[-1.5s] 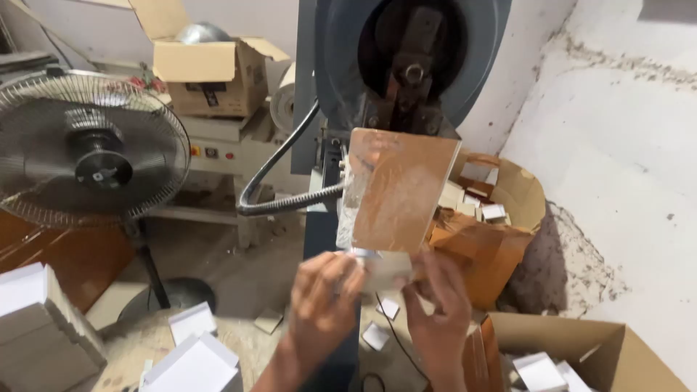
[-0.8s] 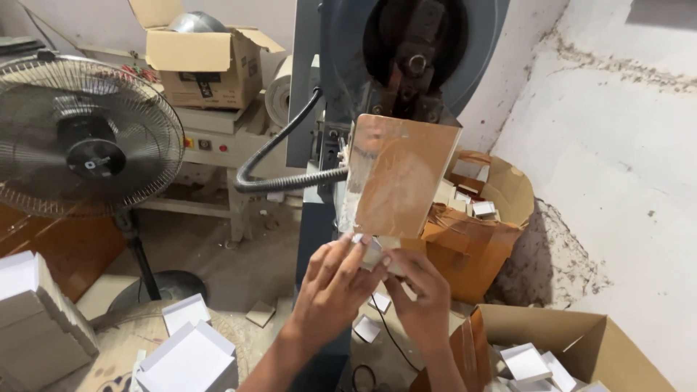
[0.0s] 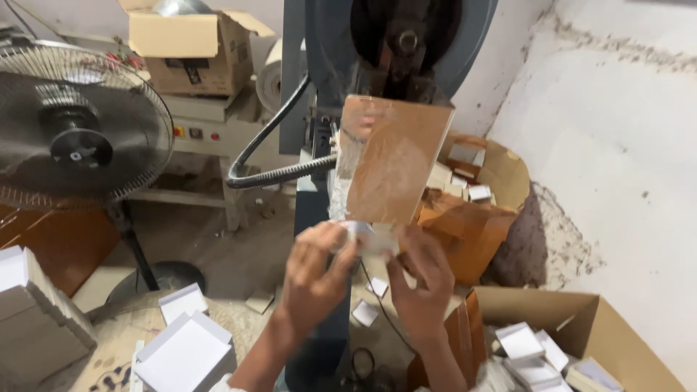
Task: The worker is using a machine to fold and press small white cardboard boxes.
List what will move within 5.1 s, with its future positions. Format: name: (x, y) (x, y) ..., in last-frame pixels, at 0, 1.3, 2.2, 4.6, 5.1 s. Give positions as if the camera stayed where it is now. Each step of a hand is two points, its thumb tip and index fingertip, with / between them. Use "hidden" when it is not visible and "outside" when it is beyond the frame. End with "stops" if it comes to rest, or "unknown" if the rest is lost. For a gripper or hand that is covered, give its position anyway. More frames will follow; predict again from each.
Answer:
small white cardboard box: (374, 238) (341, 272) (357, 248) hidden hidden
small white cardboard box: (183, 354) (183, 354) (183, 354) (183, 354) (161, 335)
left hand: (349, 256)/(366, 248) (311, 281)/(322, 259) (323, 237)/(330, 217) unknown
right hand: (381, 253)/(389, 225) (361, 224)/(371, 214) (387, 246)/(389, 232) unknown

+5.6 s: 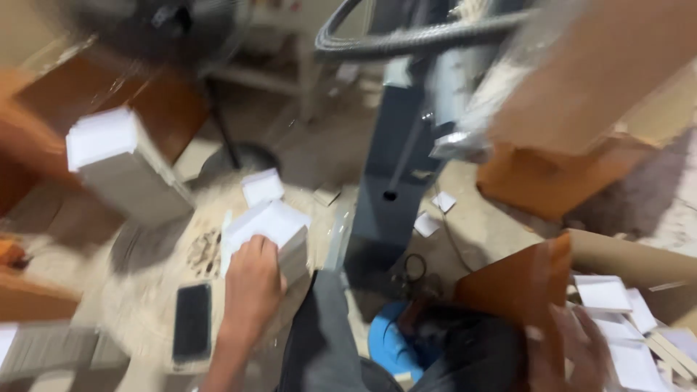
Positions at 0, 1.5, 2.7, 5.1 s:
small white cardboard box: (267, 226) (448, 166) (459, 150) hidden
left hand: (278, 265)/(278, 252) (423, 151)/(437, 129) (443, 157)/(464, 135) (296, 260)/(295, 248)

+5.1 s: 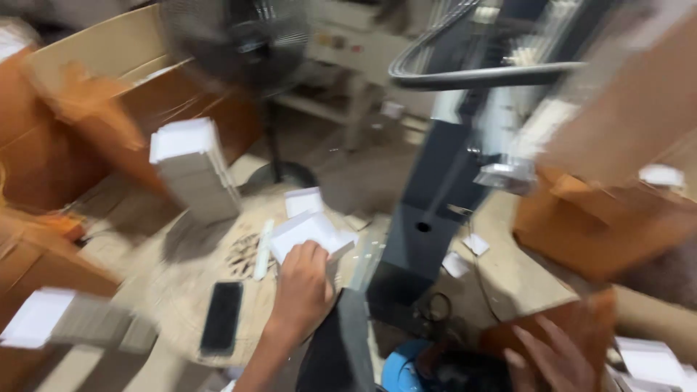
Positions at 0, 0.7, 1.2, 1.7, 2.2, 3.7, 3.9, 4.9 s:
small white cardboard box: (307, 236) (501, 201) (492, 201) (511, 203) (512, 203) (496, 207) (501, 206) hidden
left hand: (325, 270)/(327, 258) (465, 186)/(478, 165) (462, 188)/(475, 168) (476, 190)/(490, 167) (482, 203)/(508, 183) (470, 193)/(488, 173) (479, 202)/(480, 173) unknown

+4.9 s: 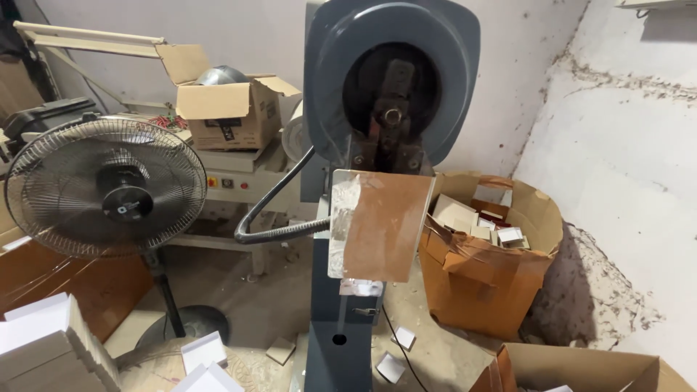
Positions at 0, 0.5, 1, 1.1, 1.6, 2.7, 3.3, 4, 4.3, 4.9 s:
small white cardboard box: hidden hidden (358, 370) (360, 345) (349, 296) (346, 292) (356, 286) (371, 289) (356, 288) (348, 344)

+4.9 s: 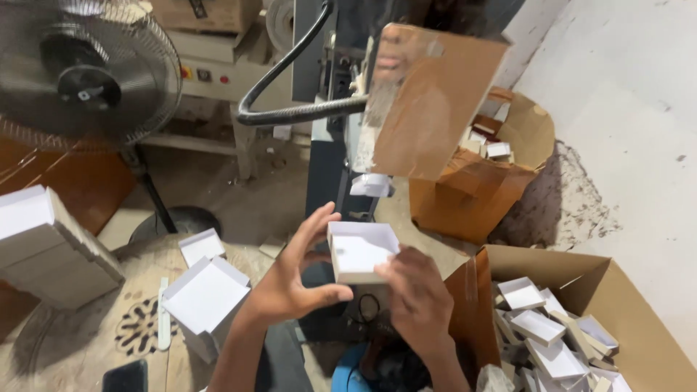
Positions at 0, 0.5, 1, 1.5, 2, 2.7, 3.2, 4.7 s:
small white cardboard box: (363, 252) (397, 315) (545, 322) stops
small white cardboard box: (205, 294) (205, 294) (208, 287) (197, 294) (366, 269) (380, 203) (388, 206) (401, 208)
left hand: (349, 290)/(324, 205) (345, 355)/(330, 260) (221, 314)/(221, 309) (215, 319)/(215, 315) (335, 263)/(330, 248) (347, 195)/(350, 181) (352, 204)/(361, 186) (375, 226)/(392, 208)
right hand: (393, 274)/(386, 258) (415, 369)/(432, 294) unknown

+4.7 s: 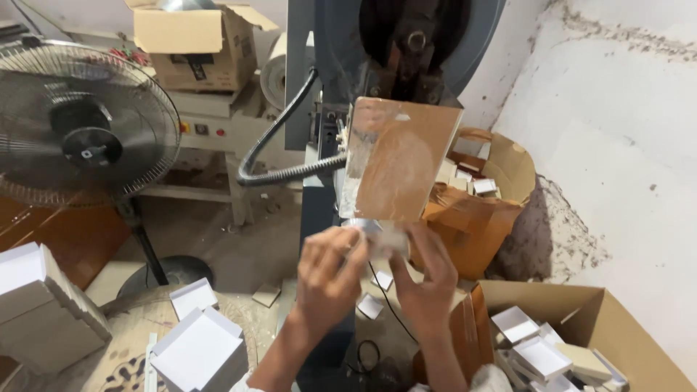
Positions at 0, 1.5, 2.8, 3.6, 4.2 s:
small white cardboard box: (383, 240) (407, 321) (542, 329) stops
small white cardboard box: (196, 348) (196, 348) (362, 246) (368, 246) (370, 232)
left hand: (362, 258)/(376, 240) (295, 364)/(281, 294) (334, 237)/(336, 221) (334, 240)/(340, 227) (346, 246)/(355, 231)
right hand: (383, 258)/(392, 231) (425, 379)/(448, 316) (382, 253)/(388, 236) (382, 254)/(389, 238) (386, 246)/(402, 222)

